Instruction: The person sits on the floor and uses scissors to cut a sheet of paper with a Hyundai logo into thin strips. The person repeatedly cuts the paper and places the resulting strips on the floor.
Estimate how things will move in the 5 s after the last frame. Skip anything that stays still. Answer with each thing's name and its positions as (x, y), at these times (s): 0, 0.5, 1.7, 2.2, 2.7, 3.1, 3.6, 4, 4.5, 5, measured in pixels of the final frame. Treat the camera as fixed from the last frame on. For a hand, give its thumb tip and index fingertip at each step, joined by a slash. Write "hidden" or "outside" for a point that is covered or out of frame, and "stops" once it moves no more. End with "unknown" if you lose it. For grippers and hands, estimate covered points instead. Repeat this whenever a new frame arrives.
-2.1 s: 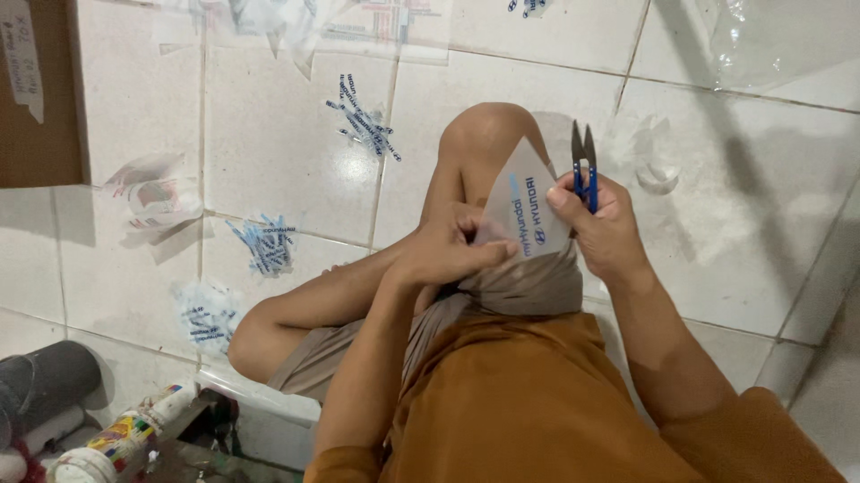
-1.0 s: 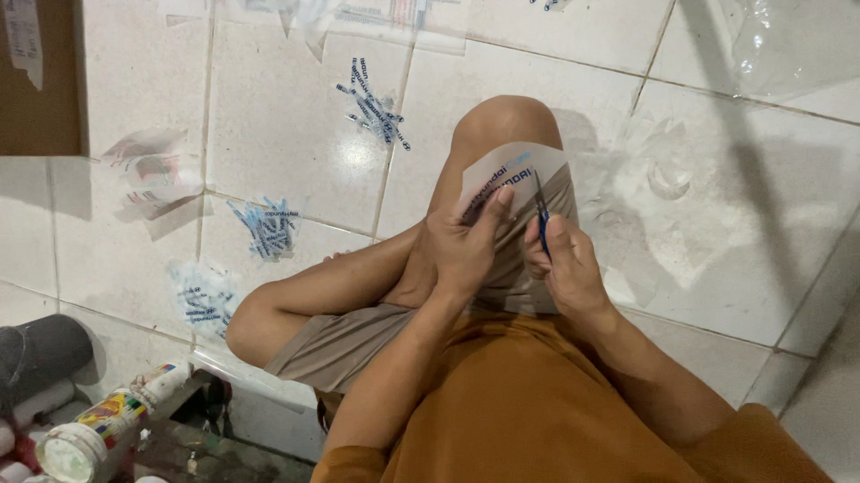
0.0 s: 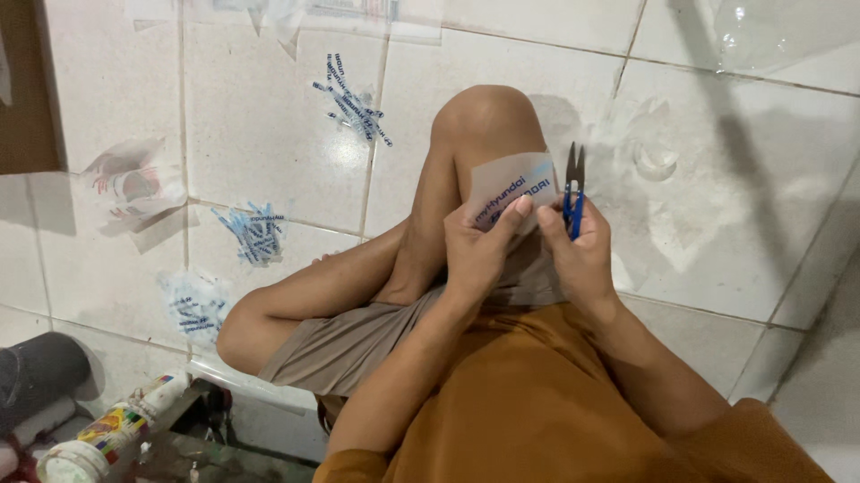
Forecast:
blue-handled thread snips: (574, 192) (572, 161) (531, 201) (563, 190) (592, 164) (550, 153) (607, 38) (567, 113) (505, 213) (491, 217)
translucent Hyundai logo sheet: (513, 190) (490, 172) (500, 163) (533, 174) (562, 248) (489, 200) (407, 187) (391, 184) (416, 161) (422, 169)
left hand: (529, 197)/(526, 193) (491, 200)/(497, 226) (510, 188)/(518, 233) (540, 202)/(545, 233) (546, 271)/(536, 293) (475, 214)/(483, 229) (424, 200)/(435, 209) (407, 198)/(412, 212) (428, 181)/(433, 198) (435, 195)/(439, 217)
right hand: (541, 205)/(546, 211) (591, 167)/(543, 180) (542, 205)/(520, 236) (572, 189)/(542, 223) (576, 191)/(566, 192) (518, 175)/(523, 185) (591, 44)/(578, 44) (580, 126)/(569, 105) (519, 210)/(494, 230) (504, 217)/(487, 239)

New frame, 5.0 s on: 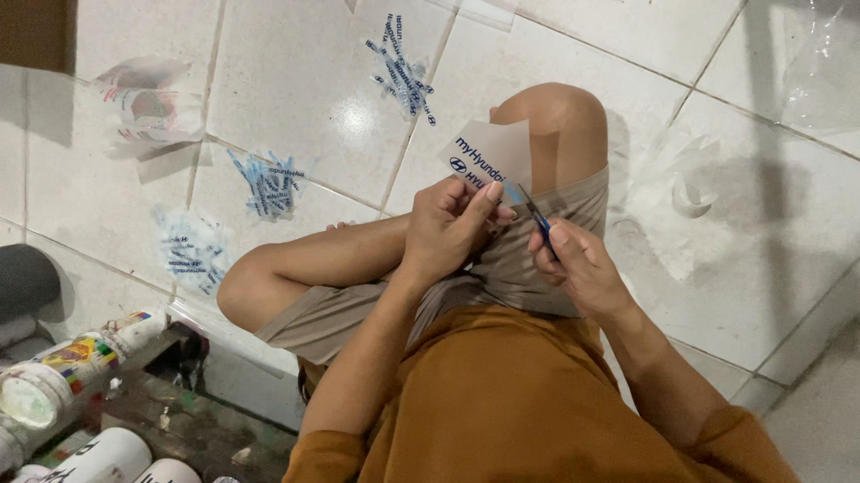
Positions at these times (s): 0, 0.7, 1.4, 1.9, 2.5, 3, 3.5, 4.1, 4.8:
blue-handled thread snips: (540, 221) (549, 221) (569, 224) (615, 229) (578, 229) (545, 174) (498, 221) (498, 216) (499, 203)
translucent Hyundai logo sheet: (489, 158) (510, 167) (549, 190) (595, 221) (529, 230) (475, 166) (462, 149) (469, 154) (480, 164)
left hand: (498, 188)/(494, 210) (520, 196)/(513, 219) (555, 224)/(546, 240) (603, 252)/(590, 263) (513, 221)/(518, 193) (469, 202)/(466, 196) (467, 185)/(462, 179) (475, 188)/(471, 181) (493, 198)/(485, 192)
right hand: (556, 224)/(529, 243) (565, 225)/(539, 249) (587, 230)/(559, 258) (625, 228)/(605, 268) (565, 242)/(570, 239) (568, 182)/(529, 200) (515, 223)/(487, 246) (512, 220)/(490, 245) (510, 209)/(490, 235)

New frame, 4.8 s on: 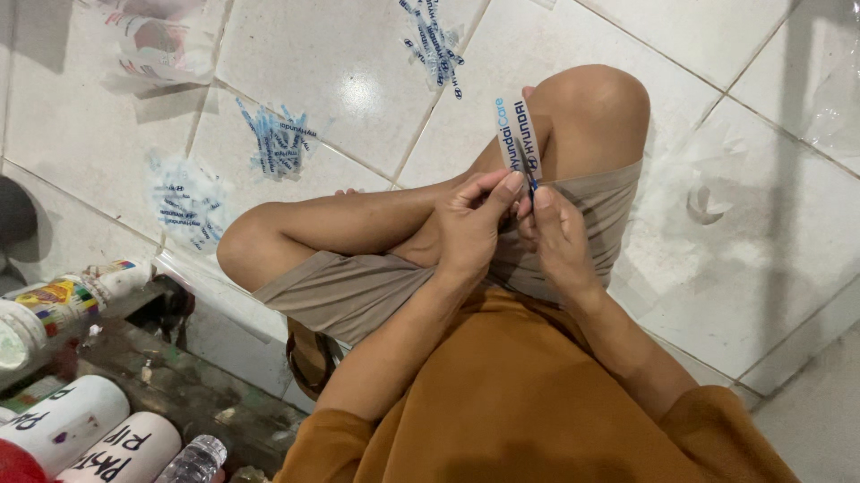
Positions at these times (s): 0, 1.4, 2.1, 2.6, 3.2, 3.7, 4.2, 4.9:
blue-handled thread snips: (531, 181) (484, 151) (434, 111) (417, 87) (419, 138) (411, 139) (407, 143) (264, 193)
translucent Hyundai logo sheet: (517, 138) (473, 153) (403, 147) (255, 186) (230, 159) hidden hidden hidden
translucent Hyundai logo sheet: hidden hidden hidden hidden hidden hidden (184, 222) (157, 229)
left hand: (525, 175)/(517, 169) (462, 149)/(470, 175) (392, 137)/(404, 157) (234, 177)/(251, 192) (212, 145)/(234, 159) (190, 235)/(154, 241) (193, 224)/(169, 221) (209, 247)/(142, 220)
right hand: (543, 188)/(516, 214) (496, 162)/(476, 197) (445, 113)/(435, 148) (425, 71)/(409, 105) (419, 133)/(418, 157) (410, 133)/(412, 158) (404, 139)/(411, 161) (260, 231)/(252, 194)

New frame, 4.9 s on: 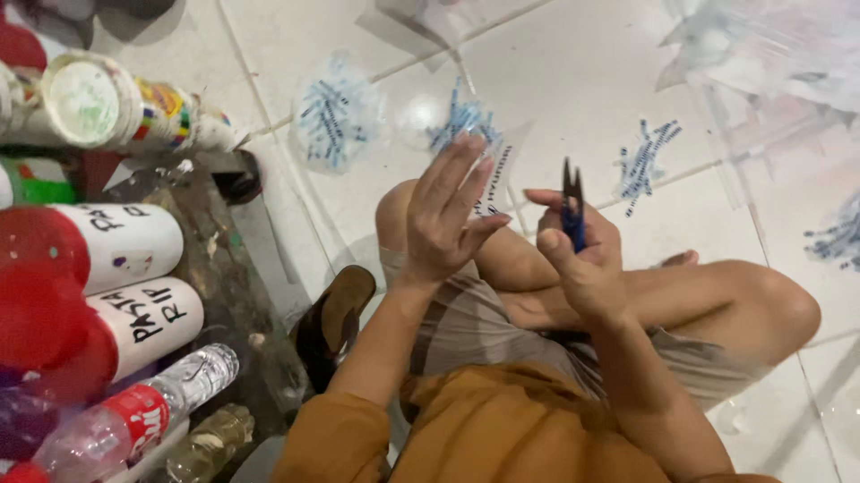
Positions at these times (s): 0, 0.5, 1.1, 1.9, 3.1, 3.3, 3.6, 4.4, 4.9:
blue-handled thread snips: (572, 207) (802, 308) (786, 383) (811, 398) (774, 437) (772, 429) (779, 423) (789, 428) (825, 446)
translucent Hyundai logo sheet: (494, 174) (727, 267) (847, 306) (850, 358) outside outside outside (854, 411) (858, 442)
left hand: (521, 221)/(494, 160) (711, 316)/(714, 306) (843, 331)/(813, 363) (855, 390)/(806, 406) (859, 427)/(815, 434) outside/(818, 432) outside/(811, 431) (838, 440)/(799, 452) (841, 473)/(816, 482)
right hand: (545, 233)/(541, 194) (753, 301)/(758, 303) (818, 402)/(743, 362) (833, 422)/(760, 387) (794, 454)/(739, 424) (793, 445)/(736, 422) (799, 441)/(741, 423) (805, 447)/(750, 433) (836, 465)/(776, 449)

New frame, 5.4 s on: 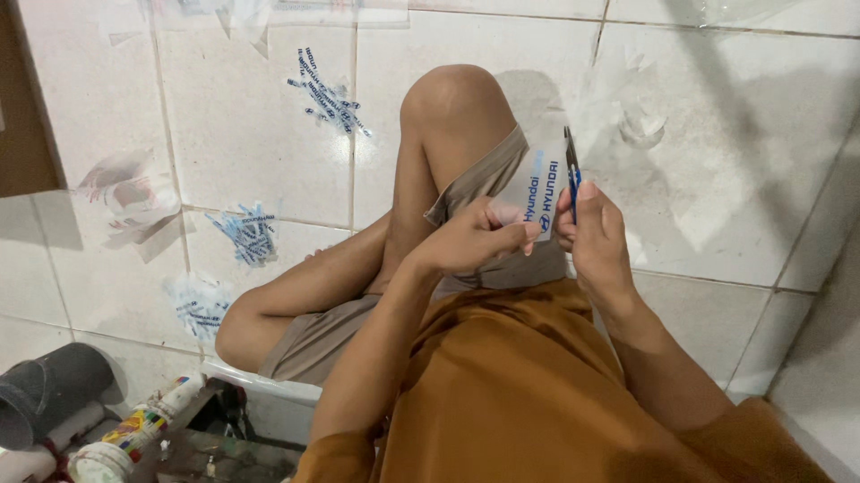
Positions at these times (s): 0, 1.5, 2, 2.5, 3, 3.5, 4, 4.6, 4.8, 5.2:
blue-handled thread snips: (572, 172) (560, 207) (553, 207) (558, 208) (561, 184) (513, 160) (483, 202) (486, 203) (488, 202) (495, 203)
translucent Hyundai logo sheet: (536, 196) (509, 207) (508, 213) (521, 228) (521, 246) (427, 179) (401, 163) (418, 167) (428, 168) (448, 175)
left hand: (536, 233)/(523, 255) (500, 244)/(491, 260) (506, 252)/(494, 268) (508, 256)/(497, 273) (502, 275)/(492, 289) (449, 190)/(454, 199) (418, 184)/(424, 199) (430, 190)/(435, 208) (439, 190)/(443, 208) (461, 198)/(463, 214)
right hand: (589, 179)/(554, 207) (576, 205)/(548, 232) (570, 203)/(549, 237) (574, 204)/(552, 238) (537, 218)/(542, 206) (482, 173)/(482, 187) (498, 197)/(481, 222) (500, 197)/(488, 230) (502, 197)/(490, 234) (512, 199)/(500, 236)

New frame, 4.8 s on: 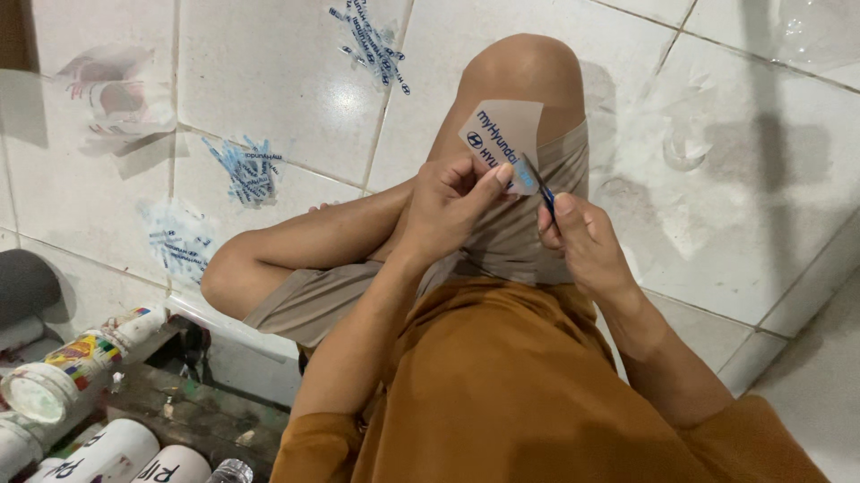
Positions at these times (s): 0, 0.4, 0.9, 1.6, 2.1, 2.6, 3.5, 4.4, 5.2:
blue-handled thread snips: (544, 192) (551, 194) (574, 196) (561, 217) (486, 134) (448, 202) (447, 194) (443, 180) (422, 177)
translucent Hyundai logo sheet: (501, 141) (519, 154) (554, 179) (501, 220) (432, 164) (395, 138) (405, 145) (415, 153) (388, 172)
left hand: (508, 167)/(505, 188) (527, 181)/(523, 199) (556, 213)/(546, 226) (486, 209)/(486, 174) (428, 192)/(425, 182) (401, 169)/(392, 160) (415, 173)/(406, 164) (431, 183)/(420, 171) (366, 163)/(383, 182)
right hand: (563, 190)/(537, 225) (573, 194)/(546, 229) (588, 194)/(561, 236) (539, 231)/(547, 235) (500, 128)/(477, 164) (461, 205)/(446, 230) (456, 197)/(446, 226) (452, 183)/(444, 216) (434, 183)/(428, 217)

